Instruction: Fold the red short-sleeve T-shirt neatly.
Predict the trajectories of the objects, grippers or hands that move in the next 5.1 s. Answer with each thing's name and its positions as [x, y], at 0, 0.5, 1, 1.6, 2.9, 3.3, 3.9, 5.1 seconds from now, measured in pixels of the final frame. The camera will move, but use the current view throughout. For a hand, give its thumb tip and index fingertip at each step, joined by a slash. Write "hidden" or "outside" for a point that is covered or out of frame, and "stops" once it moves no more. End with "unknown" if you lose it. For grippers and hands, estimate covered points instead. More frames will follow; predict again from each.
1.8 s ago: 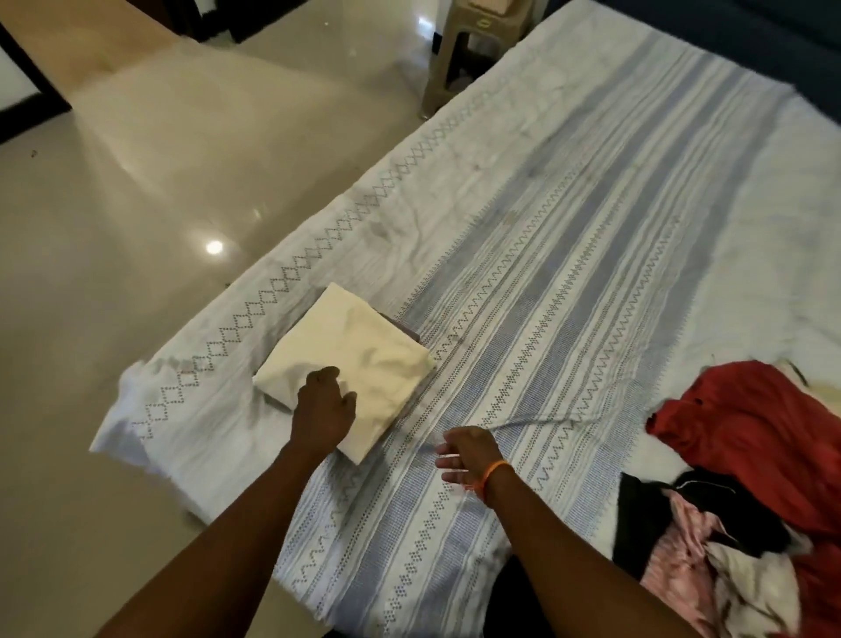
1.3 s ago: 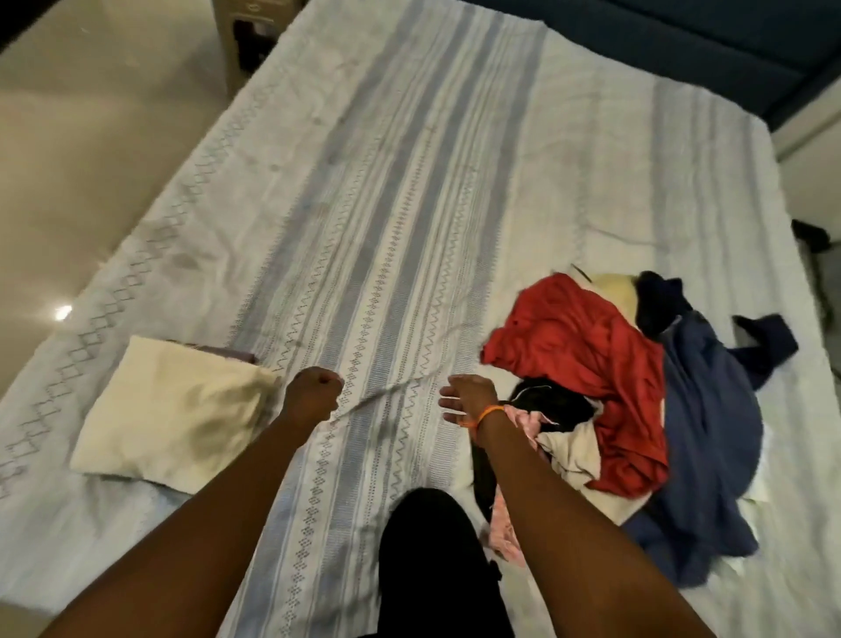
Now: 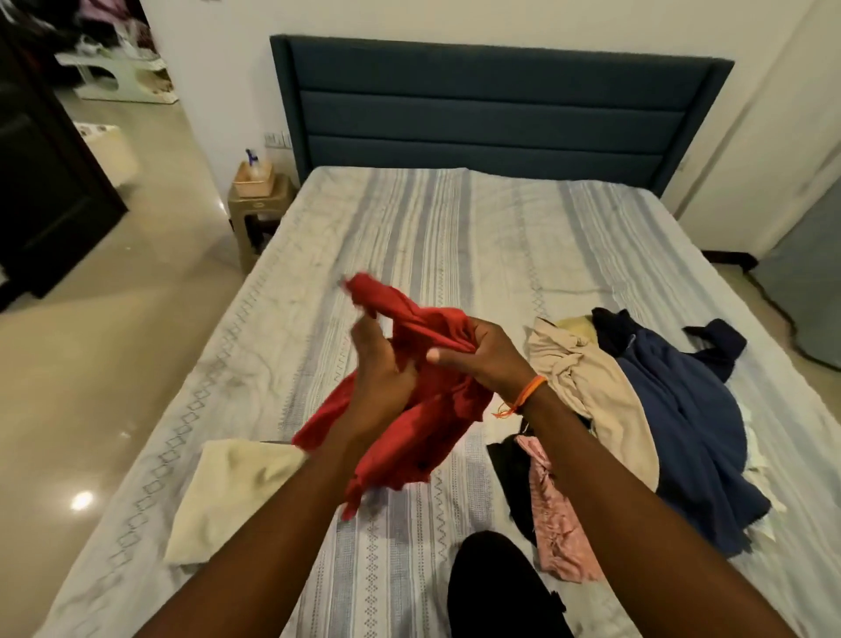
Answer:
red short-sleeve T-shirt: [418, 401] [446, 449] [460, 427] [435, 384] [468, 384] [448, 307] [419, 280] [415, 363]
left hand: [424, 348]/[378, 296] [398, 369]/[403, 354] [433, 361]/[437, 358] [390, 271]/[394, 285] [467, 362]/[462, 337] [358, 232]/[371, 232] [327, 257]/[329, 254] [326, 330]/[310, 323]
right hand: [436, 355]/[429, 331] [466, 380]/[441, 347] [483, 366]/[459, 344] [497, 338]/[485, 333] [470, 240]/[463, 236] [521, 149]/[530, 183] [574, 99]/[576, 137] [572, 231]/[558, 225]

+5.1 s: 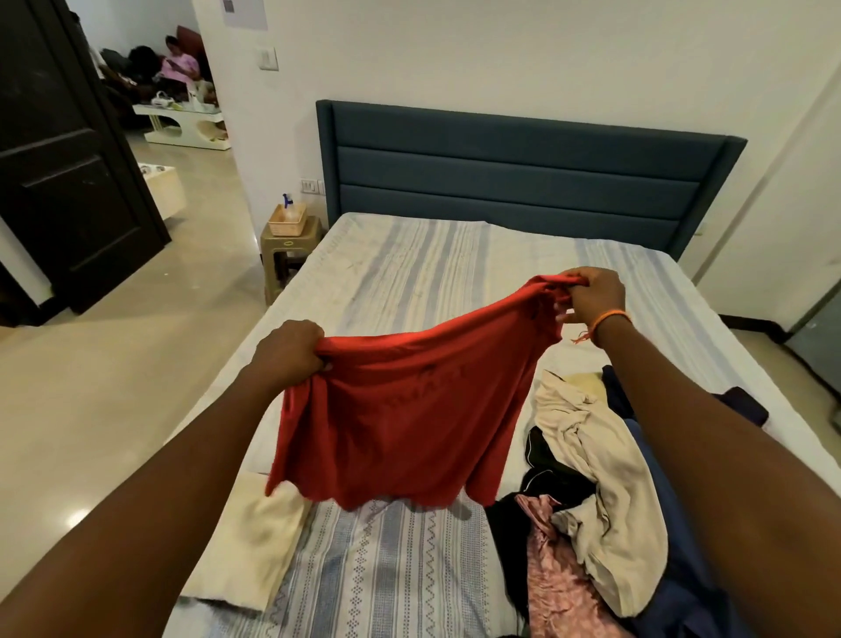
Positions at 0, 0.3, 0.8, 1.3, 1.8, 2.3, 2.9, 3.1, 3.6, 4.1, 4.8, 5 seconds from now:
red short-sleeve T-shirt: [414, 405] [453, 376] [420, 370] [413, 414] [415, 415] [420, 405] stops
left hand: [328, 366]/[313, 358] [368, 353]/[355, 359] [368, 372]/[363, 377] [344, 444]/[332, 446] [346, 442]/[331, 444] [397, 449]/[377, 448] [466, 473]/[467, 468] [466, 464]/[463, 468] [468, 472]/[463, 460] [522, 481]/[520, 477] [481, 476]/[479, 473] [485, 480]/[489, 483]
right hand: [574, 289]/[560, 282] [564, 250]/[556, 242] [403, 272]/[406, 251] [403, 424]/[413, 400] [476, 444]/[507, 452] [515, 455]/[507, 455] [510, 456]/[503, 456] [510, 431]/[509, 414] [528, 371]/[522, 372] [496, 385]/[508, 391] [529, 362]/[524, 366] [503, 369]/[510, 393]

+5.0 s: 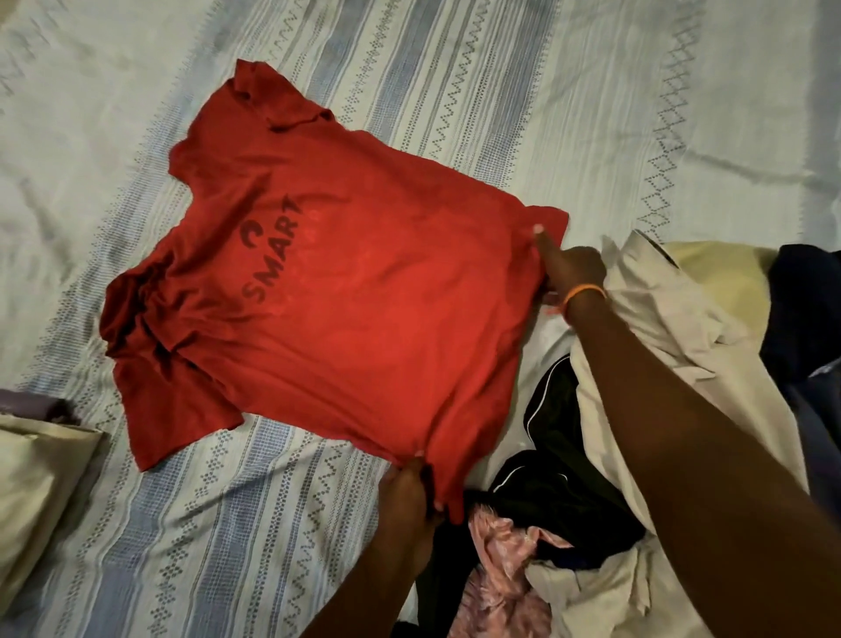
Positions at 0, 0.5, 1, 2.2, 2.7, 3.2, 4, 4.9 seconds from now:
red short-sleeve T-shirt: [344, 283] [338, 290] [326, 294] [329, 288] [351, 280] [348, 276] [349, 280] [334, 289]
left hand: [430, 456]/[438, 463] [445, 485]/[459, 490] [242, 446]/[219, 445] [174, 269]/[180, 273] [177, 261]/[152, 269] [157, 267]/[133, 269] [172, 263]/[165, 266] [136, 338]/[130, 319]
right hand: [541, 217]/[541, 270] [505, 343]/[501, 345] [385, 411]/[397, 399] [223, 304]/[233, 316] [234, 270]/[259, 288] [298, 309]/[301, 307] [324, 332]/[321, 342] [332, 281]/[339, 322]

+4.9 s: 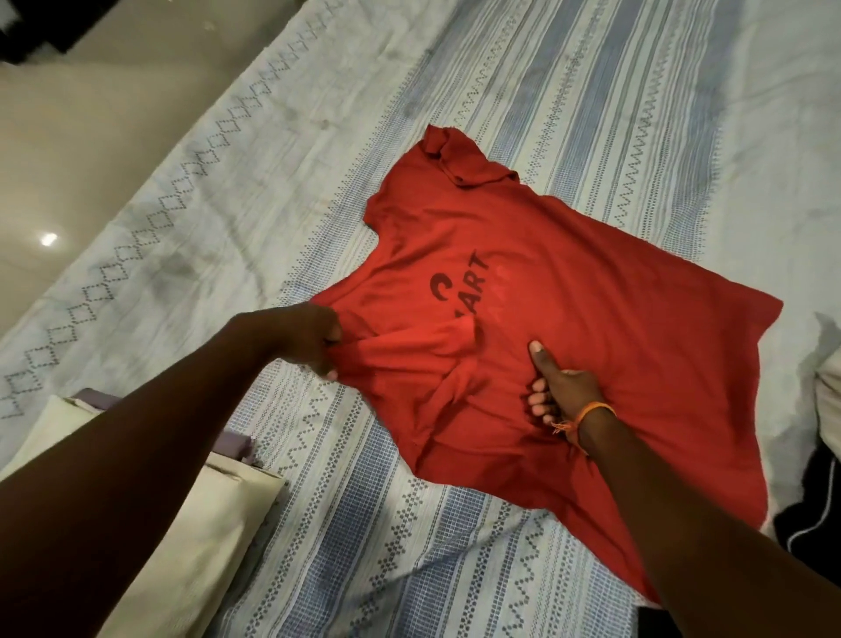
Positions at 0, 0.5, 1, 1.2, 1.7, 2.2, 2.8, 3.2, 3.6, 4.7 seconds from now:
red short-sleeve T-shirt: [545, 349] [541, 353] [548, 353] [543, 351] [544, 349] [546, 343] [534, 331] [506, 314] [520, 300] [526, 308]
left hand: [331, 381]/[324, 360] [373, 341]/[349, 309] [363, 350]/[351, 348] [366, 357]/[349, 345] [359, 341]/[342, 318] [329, 267]/[312, 271] [436, 228]/[370, 215] [436, 237]/[368, 216] stops
right hand: [532, 340]/[535, 384] [532, 339]/[537, 384] [452, 378]/[427, 354] [452, 387]/[450, 393] [451, 340]/[467, 341] [445, 348]/[467, 339] [454, 251]/[470, 261] [476, 173]/[471, 171] [508, 218]/[493, 209] [506, 175]/[505, 214]

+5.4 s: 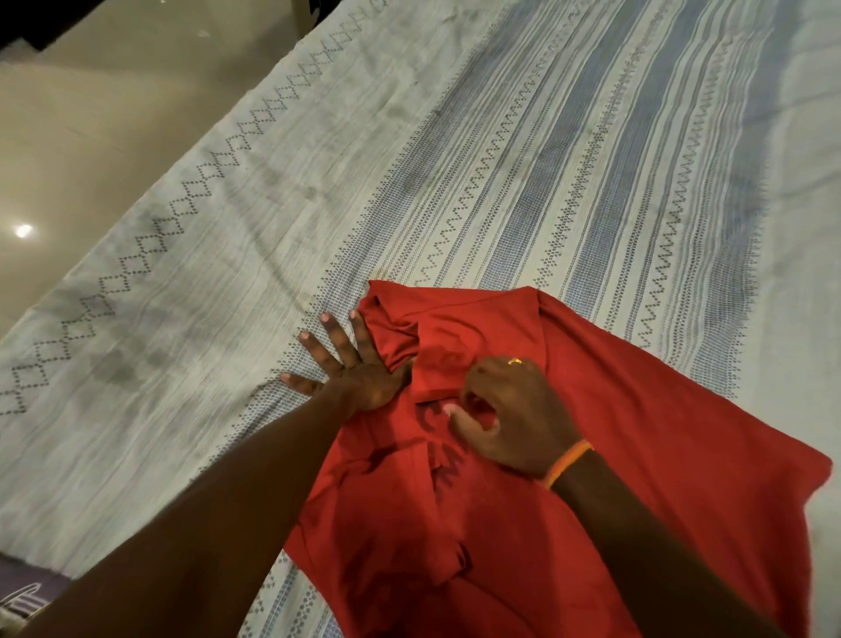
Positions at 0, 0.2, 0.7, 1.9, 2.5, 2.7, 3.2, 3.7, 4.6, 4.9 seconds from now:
red short-sleeve T-shirt: [539, 467] [534, 465] [534, 498] [581, 598] [531, 584] [527, 575] [522, 578] [517, 571] [537, 583] [519, 564]
left hand: [425, 353]/[354, 317] [423, 357]/[355, 316] [372, 302]/[359, 292] [445, 414]/[441, 406] [591, 556]/[569, 455] [597, 564]/[574, 455] [599, 567]/[574, 455] [596, 565]/[574, 454] [598, 603]/[585, 544] [579, 458]/[582, 435]
right hand: [460, 391]/[476, 396] [598, 369]/[604, 368] [710, 433]/[723, 405] [790, 611]/[779, 581] [794, 600]/[773, 539] [774, 569]/[772, 569] [811, 627]/[789, 578] outside outside [742, 573]/[747, 549]

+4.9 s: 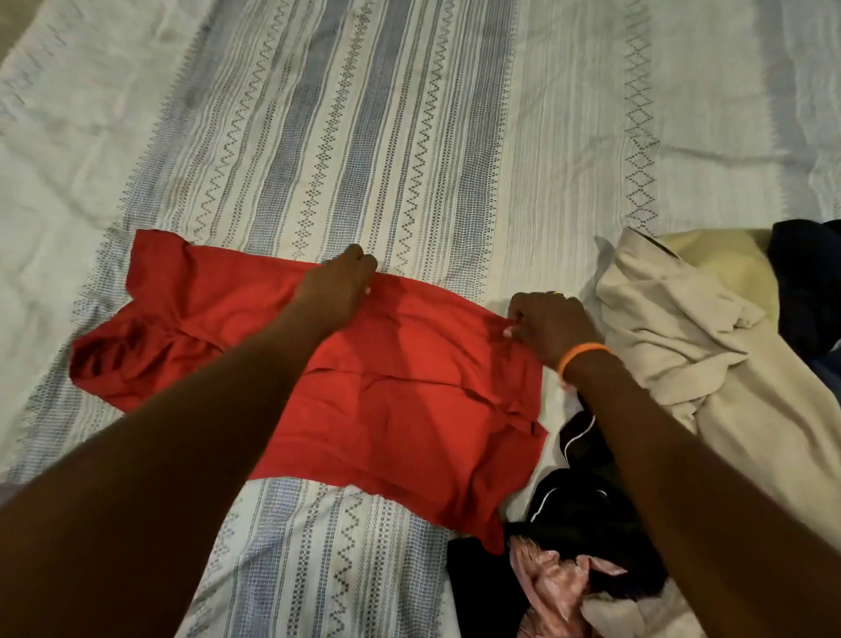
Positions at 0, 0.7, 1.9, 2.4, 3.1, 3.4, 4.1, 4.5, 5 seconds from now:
red short-sleeve T-shirt: [335, 375] [332, 364] [327, 366] [326, 361] [346, 333] [339, 332] stops
left hand: [363, 282]/[367, 267] [228, 402]/[211, 377] [165, 385]/[170, 384] [133, 343]/[139, 351] [395, 420]/[383, 414] [402, 420]/[378, 408] [404, 430]/[397, 423] [474, 442]/[480, 391] [497, 420]/[509, 402]
right hand: [507, 333]/[513, 318] [472, 406]/[495, 382] [539, 544]/[529, 509] [559, 457]/[549, 454] [493, 450]/[513, 458] [480, 447]/[492, 453] [512, 400]/[539, 412] [531, 381]/[529, 379] [522, 330]/[549, 325]

